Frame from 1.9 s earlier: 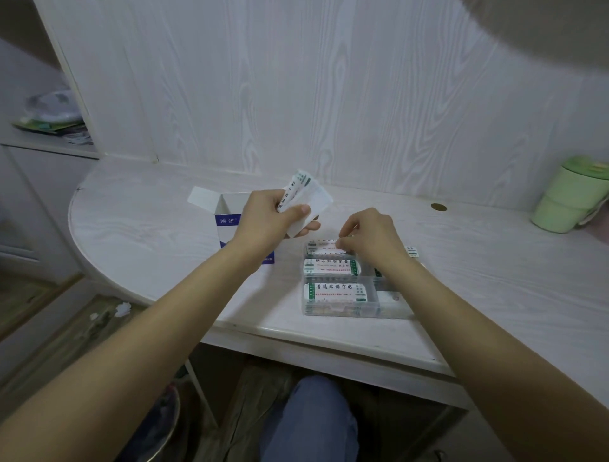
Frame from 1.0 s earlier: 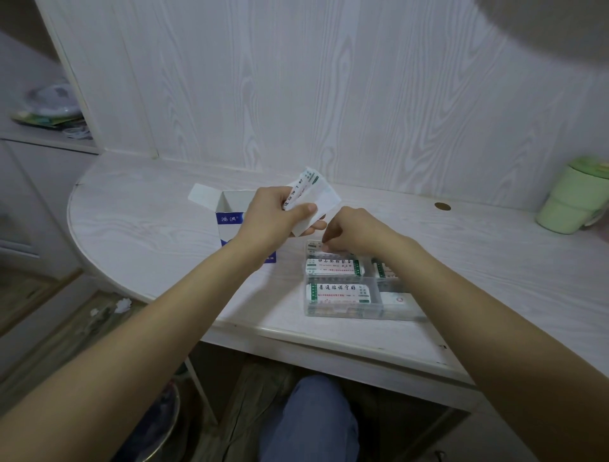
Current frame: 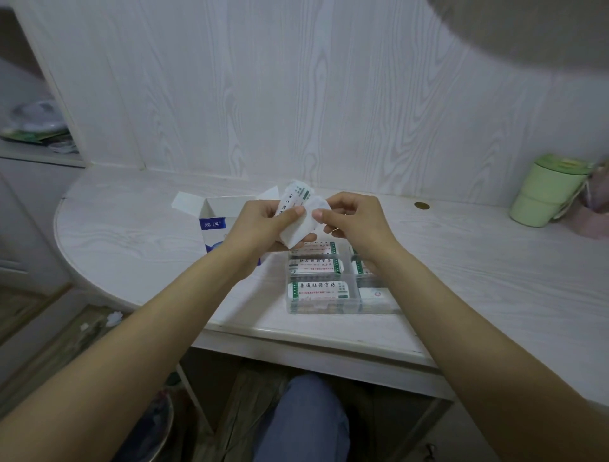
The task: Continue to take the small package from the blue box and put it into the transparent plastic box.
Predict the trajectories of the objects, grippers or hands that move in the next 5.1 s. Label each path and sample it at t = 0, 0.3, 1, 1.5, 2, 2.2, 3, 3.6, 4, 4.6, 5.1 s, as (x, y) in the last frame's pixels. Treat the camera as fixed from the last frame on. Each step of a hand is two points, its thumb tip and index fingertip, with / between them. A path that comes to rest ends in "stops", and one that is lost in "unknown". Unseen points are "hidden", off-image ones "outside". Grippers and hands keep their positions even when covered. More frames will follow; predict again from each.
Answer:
bunch of white bandage packets: (295, 203) (296, 206) (303, 207) (308, 215) (310, 220) (310, 220) (313, 206) (327, 210) (336, 207) (358, 215) (358, 217)
white and green bandage packet: (308, 220) (317, 213) (318, 232) (318, 240) (315, 247) (313, 249) hidden hidden hidden hidden hidden
white and green bandage packet: hidden hidden hidden hidden hidden hidden (314, 228) (371, 237) (376, 245) stops
left hand: (302, 207)/(307, 212) (297, 209)/(307, 216) (293, 213)/(291, 223) (297, 216)/(293, 225) (299, 223)/(298, 230) (299, 225)/(299, 233) (307, 214)/(321, 227) (327, 220)/(326, 219) (334, 217)/(334, 215) (355, 218)/(356, 221) (356, 222)/(355, 227)
right hand: (315, 214)/(317, 213) (322, 209)/(322, 212) (322, 225)/(322, 219) (326, 226)/(323, 224) (322, 237)/(321, 237) (320, 241)/(319, 242) (322, 216)/(327, 206) (382, 228)/(384, 225) (385, 232)/(385, 232) (384, 234)/(389, 231) (393, 239)/(394, 236)

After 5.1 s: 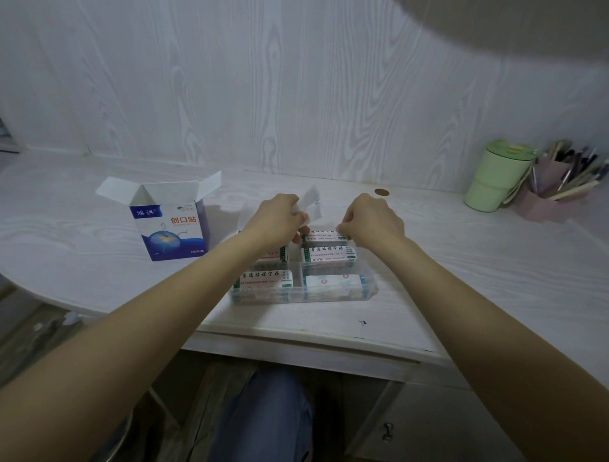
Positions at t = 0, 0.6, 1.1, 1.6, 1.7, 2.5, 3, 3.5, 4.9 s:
bunch of white bandage packets: (306, 204) (311, 194) (312, 190) (312, 189) (311, 186) (302, 198) (308, 211) (314, 220) (326, 224)
white and green bandage packet: hidden (319, 210) (318, 211) (322, 208) (318, 210) (326, 228) (319, 236) (323, 239) (325, 239)
left hand: (304, 208)/(304, 214) (309, 196)/(319, 209) (306, 193)/(320, 203) (304, 198)/(317, 205) (302, 198)/(317, 200) (308, 213)/(287, 215) (316, 225)/(304, 221) (314, 239)/(293, 228) (316, 226)/(318, 218)
right hand: (344, 226)/(346, 223) (324, 210)/(325, 203) (328, 205)/(337, 205) (327, 201)/(331, 205) (328, 212)/(335, 207) (336, 226)/(335, 221) (328, 232)/(330, 229) (333, 233)/(333, 230) (341, 218)/(338, 217)

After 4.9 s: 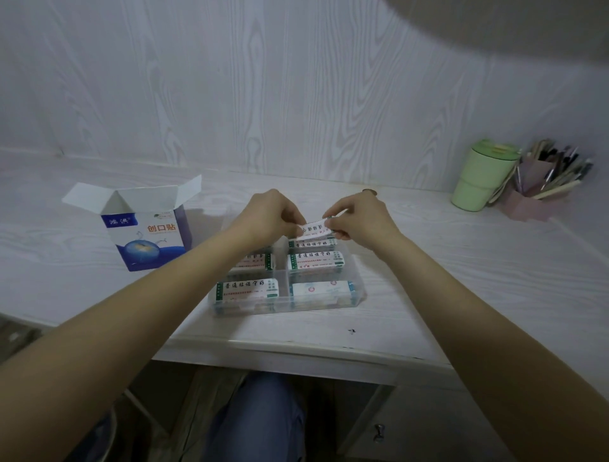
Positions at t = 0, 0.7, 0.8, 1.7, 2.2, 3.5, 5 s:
blue and white bandage box: (147, 233) (147, 233) (147, 233) (147, 233) (142, 243) (141, 239) (139, 246)
bunch of white bandage packets: (313, 230) (312, 244) stops
left hand: (303, 231)/(305, 222) (301, 239)/(298, 232) (301, 238)/(299, 233) (177, 200)/(173, 152) (126, 248)/(122, 180) (119, 280)/(111, 216) (125, 277)/(110, 223)
right hand: (328, 222)/(326, 221) (322, 238)/(321, 236) (323, 240)/(321, 240) (208, 196)/(195, 169) (177, 220)/(171, 211) (178, 242)/(184, 234) (175, 228)/(172, 227)

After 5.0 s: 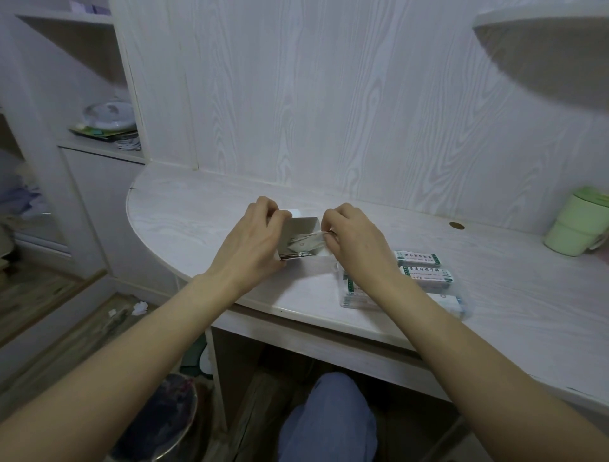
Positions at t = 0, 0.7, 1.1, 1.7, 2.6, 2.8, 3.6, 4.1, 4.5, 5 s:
blue and white bandage box: (301, 239) (289, 242) stops
bunch of mixed bandage packets: (308, 243) (321, 211) (323, 212) (396, 259) (403, 238) (403, 237) (407, 235) (416, 236) (415, 233) (391, 229)
white and blue bandage packet: hidden (318, 206) (321, 206) (411, 259) (445, 286) (437, 293) (443, 302) stops
white and green bandage packet: hidden hidden hidden hidden hidden hidden hidden (423, 260) (429, 258) (444, 253)
left hand: (283, 262)/(281, 220) (280, 241)/(277, 194) (301, 204)/(298, 162) (402, 249)/(406, 255) (402, 242)/(405, 234) (404, 241)/(403, 233) (409, 242)/(408, 230) (410, 238)/(414, 236) (409, 239)/(412, 239) (390, 231)/(393, 232)
right hand: (330, 229)/(327, 228) (341, 216)/(344, 211) (343, 214)/(345, 209) (428, 248)/(419, 239) (461, 277)/(458, 270) (451, 279)/(447, 273) (435, 274)/(436, 281) (431, 255)/(436, 256) (440, 247)/(446, 252) (456, 248)/(458, 252)

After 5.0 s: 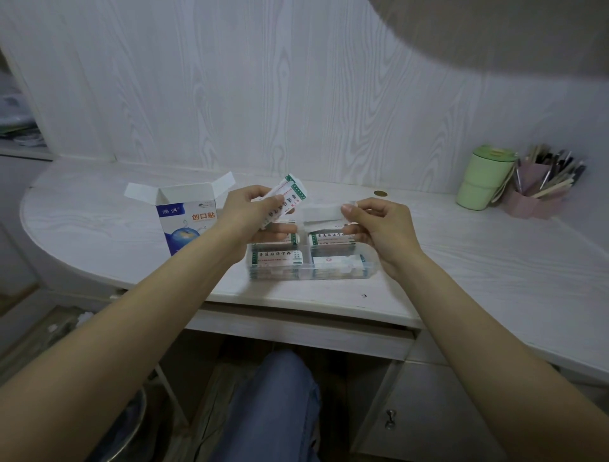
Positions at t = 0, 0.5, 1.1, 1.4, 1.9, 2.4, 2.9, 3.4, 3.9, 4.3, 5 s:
bunch of mixed bandage packets: (284, 197) (297, 199) (298, 205) (299, 206) (309, 201) (313, 204) (303, 209) (308, 210) (314, 202) (303, 208) (302, 208)
white and green bandage packet: (324, 213) (324, 221) (333, 259) (331, 262) (337, 261) (337, 261) hidden hidden hidden hidden hidden
white and green bandage packet: hidden hidden hidden hidden (316, 222) (317, 226) (336, 253) (335, 260) (335, 260) (335, 260) hidden
white and green bandage packet: hidden hidden hidden hidden hidden hidden hidden hidden (323, 222) (334, 225) (330, 257)
left hand: (282, 199)/(286, 200) (296, 199)/(300, 201) (295, 203)/(300, 206) (296, 204)/(301, 206) (314, 214)/(313, 209) (308, 206)/(313, 203) (296, 206)/(300, 202) (303, 207)/(308, 202) (306, 202)/(311, 201) (301, 205)/(303, 204) (299, 204)/(303, 203)
right hand: (342, 208)/(345, 212) (339, 223)/(340, 216) (343, 251)/(338, 251) (344, 256)/(338, 256) (325, 214)/(330, 206) (330, 219)/(336, 210) (357, 242)/(348, 241) (353, 235)/(339, 237) (337, 212)/(342, 207) (344, 225)/(347, 222) (348, 251)/(337, 251)

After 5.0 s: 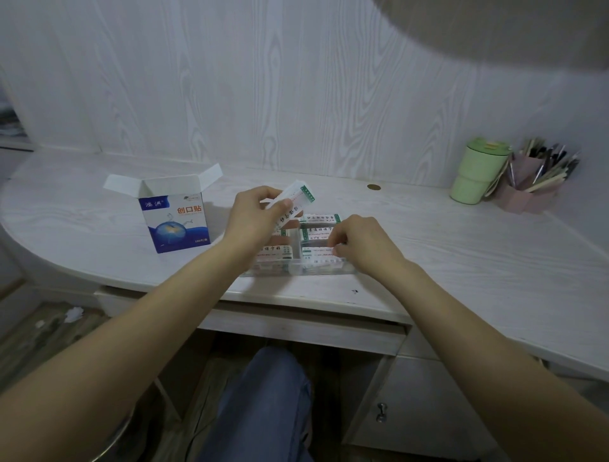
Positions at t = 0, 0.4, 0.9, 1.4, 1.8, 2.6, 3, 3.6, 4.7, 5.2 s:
bunch of mixed bandage packets: (291, 202) (298, 205) (310, 198) (293, 198) (296, 199) (320, 218) (327, 231) (329, 255) (329, 254) hidden
white and green bandage packet: hidden hidden (311, 221) (327, 251) (326, 256) (326, 256) (326, 256) hidden hidden hidden
left hand: (288, 198)/(292, 196) (295, 201)/(299, 201) (302, 199)/(308, 204) (283, 193)/(290, 191) (289, 199)/(294, 195) (316, 209)/(320, 233) (332, 220)/(330, 234) (312, 243)/(322, 242) (300, 207)/(299, 206) (168, 220)/(150, 161)
right hand: (340, 246)/(328, 245) (335, 246)/(324, 248) (325, 210)/(328, 201) (350, 234)/(341, 236) (339, 233)/(333, 235) (326, 209)/(329, 201) (332, 225)/(337, 211) (343, 247)/(334, 247) (321, 218)/(320, 221) (196, 194)/(192, 172)

